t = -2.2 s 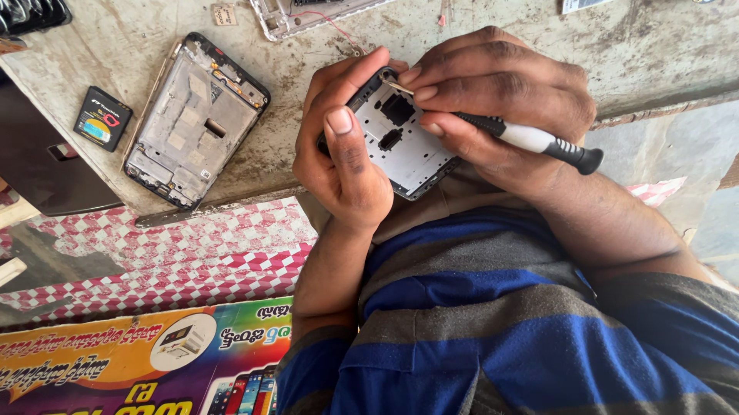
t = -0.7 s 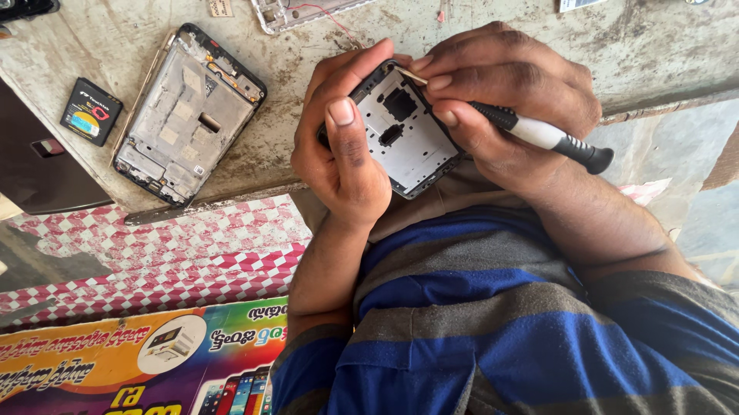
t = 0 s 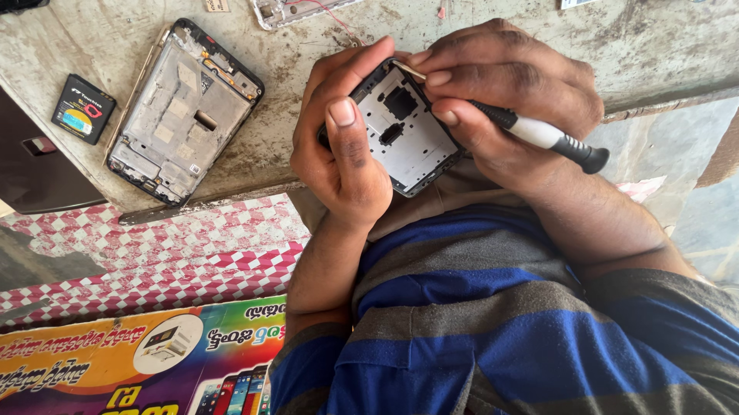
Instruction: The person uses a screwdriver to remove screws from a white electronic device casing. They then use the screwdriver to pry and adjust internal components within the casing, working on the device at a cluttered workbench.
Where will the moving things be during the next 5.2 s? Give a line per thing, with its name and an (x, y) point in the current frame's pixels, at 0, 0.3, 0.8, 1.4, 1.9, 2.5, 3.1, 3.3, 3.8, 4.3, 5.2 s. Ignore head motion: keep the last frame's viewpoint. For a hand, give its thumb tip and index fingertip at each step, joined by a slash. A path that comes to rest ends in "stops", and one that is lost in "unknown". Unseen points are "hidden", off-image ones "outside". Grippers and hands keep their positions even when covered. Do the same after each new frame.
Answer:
left hand: (337, 107)/(381, 50) (336, 109)/(379, 49) (337, 106)/(381, 49) (337, 109)/(381, 49) (335, 108)/(379, 47) (337, 107)/(381, 50) (336, 110)/(379, 49) (337, 107)/(381, 50) (340, 104)/(384, 48) (345, 102)/(396, 55) (343, 99)/(393, 52)

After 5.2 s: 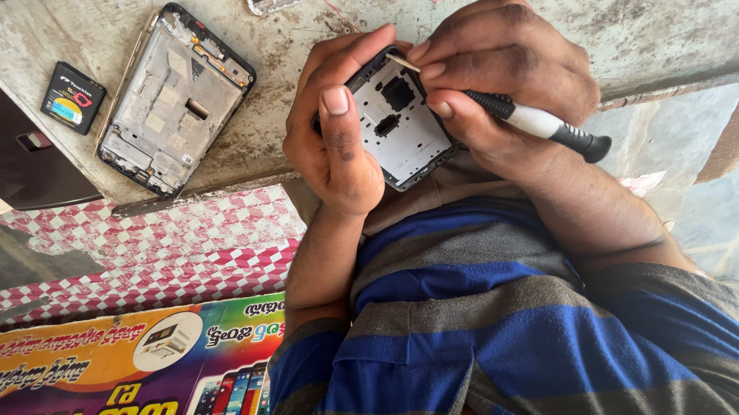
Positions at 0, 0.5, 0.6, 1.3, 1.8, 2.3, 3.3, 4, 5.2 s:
white phone casing with black rim: (389, 121) (388, 121) (389, 121) (389, 116) (435, 47) (377, 104) (365, 123) (365, 110) (376, 111)
black and white screwdriver: (508, 110) (510, 111) (510, 108) (561, 101) (652, 74) (629, 74) (568, 114) (435, 135) (452, 123)
left hand: (332, 92)/(382, 43) (331, 94)/(382, 44) (330, 92)/(382, 42) (337, 81)/(385, 27) (462, 83)/outside (373, 50)/(363, 5) (256, 89)/(359, 41) (253, 106)/(393, 32) (272, 116)/(395, 31)
right hand: (428, 94)/(437, 76) (428, 93)/(437, 79) (426, 89)/(438, 73) (513, 109)/(515, 47) (616, 86)/(599, 22) (593, 67)/(570, 51) (510, 91)/(513, 74) (377, 118)/(384, 109) (391, 111)/(404, 107)

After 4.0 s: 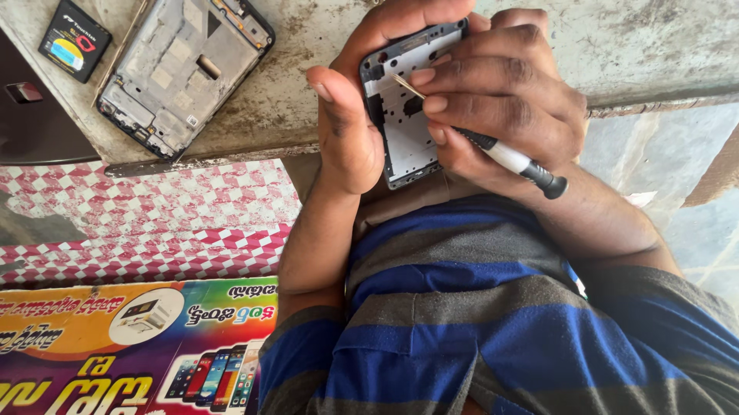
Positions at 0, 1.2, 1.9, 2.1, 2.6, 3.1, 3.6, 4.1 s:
white phone casing with black rim: (413, 106) (425, 108) (425, 106) (426, 105) (431, 106) stops
black and white screwdriver: (482, 138) (500, 128) (501, 120) (503, 123) (508, 120) (510, 121) (510, 124) (556, 110)
left hand: (304, 90)/(448, 28) (325, 103)/(450, 28) (326, 96)/(450, 31) (326, 94)/(449, 28) (335, 96)/(454, 27) (340, 96)/(456, 24) (350, 99)/(459, 18) (351, 102)/(458, 19)
right hand: (421, 115)/(433, 107) (437, 109)/(454, 107) (435, 99)/(457, 94) (434, 102)/(459, 99) (440, 101)/(462, 94) (445, 99)/(467, 95) (448, 101)/(466, 98) (489, 145)/(494, 91)

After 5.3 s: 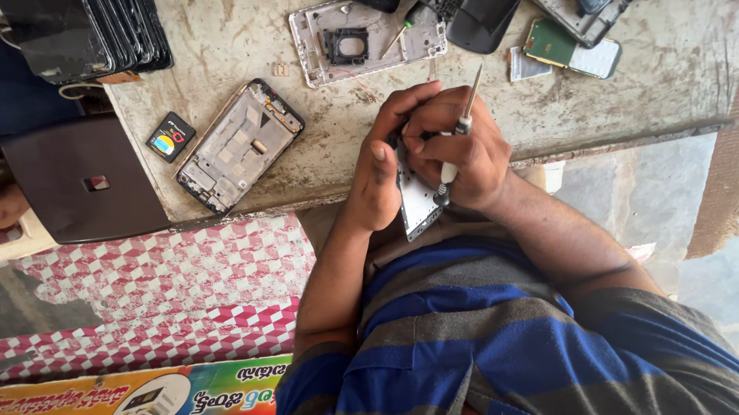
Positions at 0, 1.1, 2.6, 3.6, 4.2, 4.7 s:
white phone casing with black rim: (415, 184) (396, 168) (412, 163) stops
black and white screwdriver: (460, 136) (552, 110) (452, 164) (460, 158) (464, 155) (469, 156)
left hand: (373, 151)/(430, 93) (322, 135)/(406, 88) (349, 149)/(427, 100) (355, 147)/(429, 91) (351, 146)/(429, 99) (350, 146)/(430, 99)
right hand: (401, 144)/(424, 141) (482, 89)/(513, 98) (411, 162)/(419, 149) (416, 153)/(425, 145) (423, 154)/(431, 144) (426, 154)/(435, 145)

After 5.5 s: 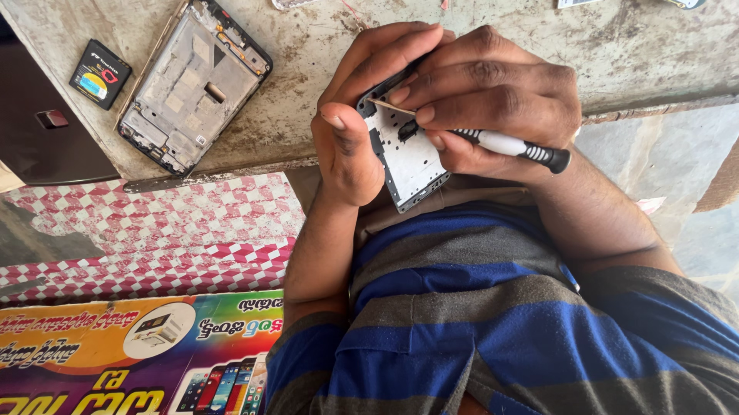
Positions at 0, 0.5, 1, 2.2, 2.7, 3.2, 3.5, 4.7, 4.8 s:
black and white screwdriver: (471, 136) (472, 138) (473, 139) (480, 137) stops
left hand: (323, 124)/(432, 48) (324, 122)/(432, 48) (320, 120)/(433, 49) (330, 117)/(435, 50) (333, 113)/(436, 51) (333, 111)/(436, 50) (334, 110)/(437, 49) (330, 113)/(437, 52) (328, 112)/(436, 51)

